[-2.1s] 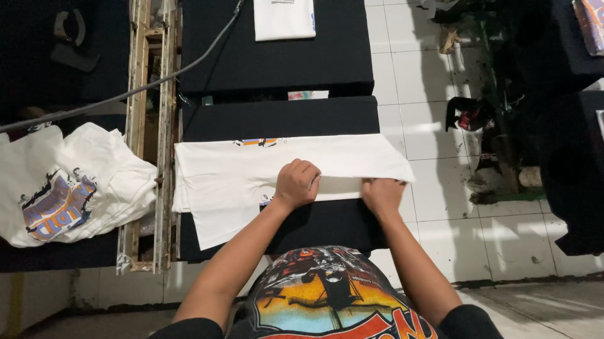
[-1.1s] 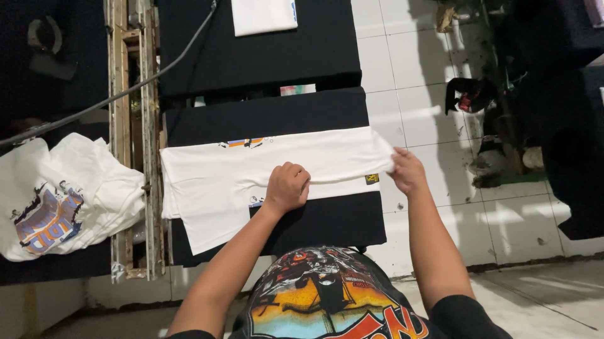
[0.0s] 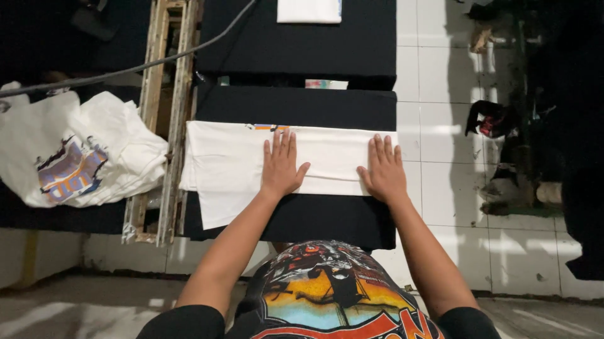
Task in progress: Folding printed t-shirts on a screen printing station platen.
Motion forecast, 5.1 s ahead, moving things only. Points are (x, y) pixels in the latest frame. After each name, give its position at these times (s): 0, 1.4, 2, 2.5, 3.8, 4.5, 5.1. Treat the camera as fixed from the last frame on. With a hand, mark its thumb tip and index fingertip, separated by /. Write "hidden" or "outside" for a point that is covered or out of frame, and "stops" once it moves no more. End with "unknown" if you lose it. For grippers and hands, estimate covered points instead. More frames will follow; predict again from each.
white printed t-shirt: (288, 162) (274, 165) (265, 166) (269, 168) (278, 160) stops
left hand: (310, 165)/(293, 135) (223, 196)/(202, 167) (217, 228)/(212, 215) (206, 219)/(205, 218) (199, 158)/(185, 142) (190, 166)/(193, 140) (180, 163)/(186, 140)
right hand: (357, 168)/(371, 141) (260, 193)/(258, 165) (247, 218)/(245, 208) (254, 209)/(253, 207) (248, 158)/(243, 149) (249, 156)/(241, 136) (247, 156)/(242, 134)

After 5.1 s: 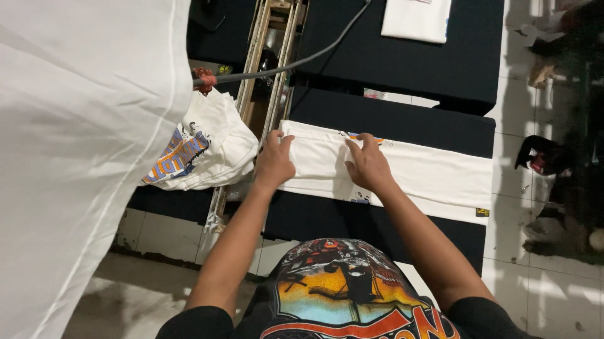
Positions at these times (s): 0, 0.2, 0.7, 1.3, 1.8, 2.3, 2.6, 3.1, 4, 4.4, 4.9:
left hand: (282, 160)/(291, 138) (321, 160)/(322, 139) (325, 176)/(302, 140) (323, 168)/(319, 139) (323, 165)/(302, 130) (330, 180)/(311, 147) (324, 180)/(303, 147) (318, 179)/(303, 147) (360, 173)/(351, 144) (339, 158)/(324, 135) (396, 184)/(389, 153)
right hand: (350, 163)/(348, 140) (326, 176)/(331, 147) (318, 191)/(334, 151) (325, 170)/(330, 140) (322, 171)/(333, 141) (322, 182)/(334, 142) (319, 184)/(340, 141) (325, 204)/(335, 165) (369, 206)/(386, 180) (446, 221)/(464, 202) (497, 197)/(498, 195)

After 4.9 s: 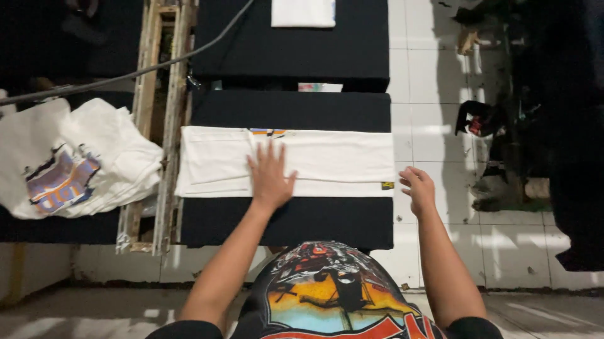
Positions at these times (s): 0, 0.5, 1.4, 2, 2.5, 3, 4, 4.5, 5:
white printed t-shirt: (286, 163) (291, 162) (295, 163) (298, 162) (307, 164) (307, 163) (306, 165) (285, 163) (276, 161)
left hand: (296, 174)/(283, 145) (343, 181)/(337, 152) (344, 182)/(339, 152) (344, 182)/(337, 153) (343, 182)/(338, 153) (389, 186)/(388, 156) (362, 163)/(364, 152) (336, 143)/(340, 144) (329, 144)/(313, 142)
right hand: (403, 170)/(408, 167) (393, 147)/(374, 152) (393, 151)/(388, 144) (402, 156)/(410, 137) (406, 176)/(408, 143) (412, 186)/(414, 140) (413, 184)/(418, 130) (368, 184)/(368, 126) (342, 173)/(344, 135)

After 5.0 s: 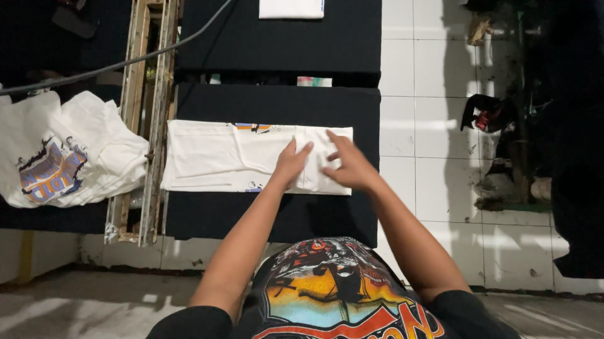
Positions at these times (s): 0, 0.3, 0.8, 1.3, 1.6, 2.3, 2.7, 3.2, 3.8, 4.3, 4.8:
left hand: (313, 141)/(300, 138) (311, 153)/(295, 143) (305, 154)/(288, 141) (302, 186)/(292, 185) (300, 187)/(293, 189) (304, 189)/(297, 189) (305, 188)/(300, 187) (301, 172)/(295, 171) (303, 132)/(299, 135) (333, 164)/(324, 134) (335, 173)/(321, 141)
right hand: (324, 172)/(328, 132) (366, 175)/(369, 151) (353, 170)/(348, 150) (319, 132)/(320, 125) (322, 126)/(324, 123) (339, 189)/(340, 178) (341, 192)/(342, 191) (343, 180)/(344, 180) (343, 128)/(348, 128) (337, 150)/(337, 127) (341, 165)/(341, 134)

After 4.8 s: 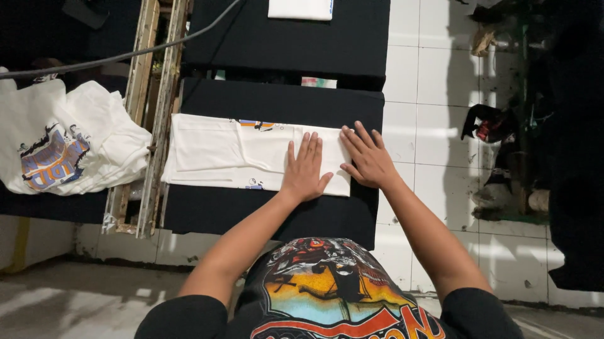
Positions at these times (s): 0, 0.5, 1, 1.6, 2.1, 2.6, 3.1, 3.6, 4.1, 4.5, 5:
left hand: (333, 174)/(321, 141) (325, 175)/(313, 144) (353, 203)/(342, 167) (322, 171)/(320, 147) (327, 162)/(317, 133) (326, 172)/(315, 143) (341, 195)/(333, 164) (351, 195)/(352, 190) (350, 194)/(348, 194) (340, 195)/(342, 185) (330, 190)/(340, 180)
right hand: (339, 165)/(341, 134) (338, 220)/(331, 187) (337, 164)/(329, 141) (333, 162)/(337, 136) (341, 159)/(356, 134) (332, 169)/(345, 142) (368, 162)/(369, 145) (349, 149)/(343, 148) (351, 152)/(343, 150) (353, 151)/(342, 149) (342, 147)/(333, 145)

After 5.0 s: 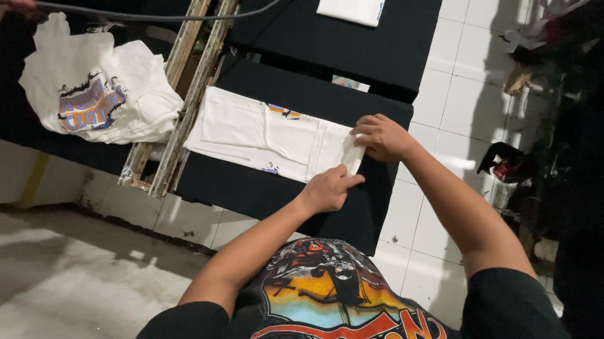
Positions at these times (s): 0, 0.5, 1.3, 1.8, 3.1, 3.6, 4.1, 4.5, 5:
white printed t-shirt: (278, 137) (256, 134) (228, 128) (224, 126) (227, 125) (224, 124) (222, 123) (281, 138) (289, 144)
left hand: (345, 186)/(357, 179) (321, 170)/(315, 150) (197, 136)/(204, 133) (188, 140)/(192, 139) (182, 140)/(188, 145) (179, 140)/(183, 147) (222, 121)/(215, 95) (262, 143)/(258, 116) (262, 128)/(257, 108)
right hand: (364, 149)/(356, 145) (341, 130)/(334, 123) (206, 98)/(210, 91) (217, 100)/(206, 93) (261, 116)/(275, 122) (252, 143)/(255, 121) (250, 145)/(253, 113) (304, 161)/(312, 131) (341, 138)/(344, 123)

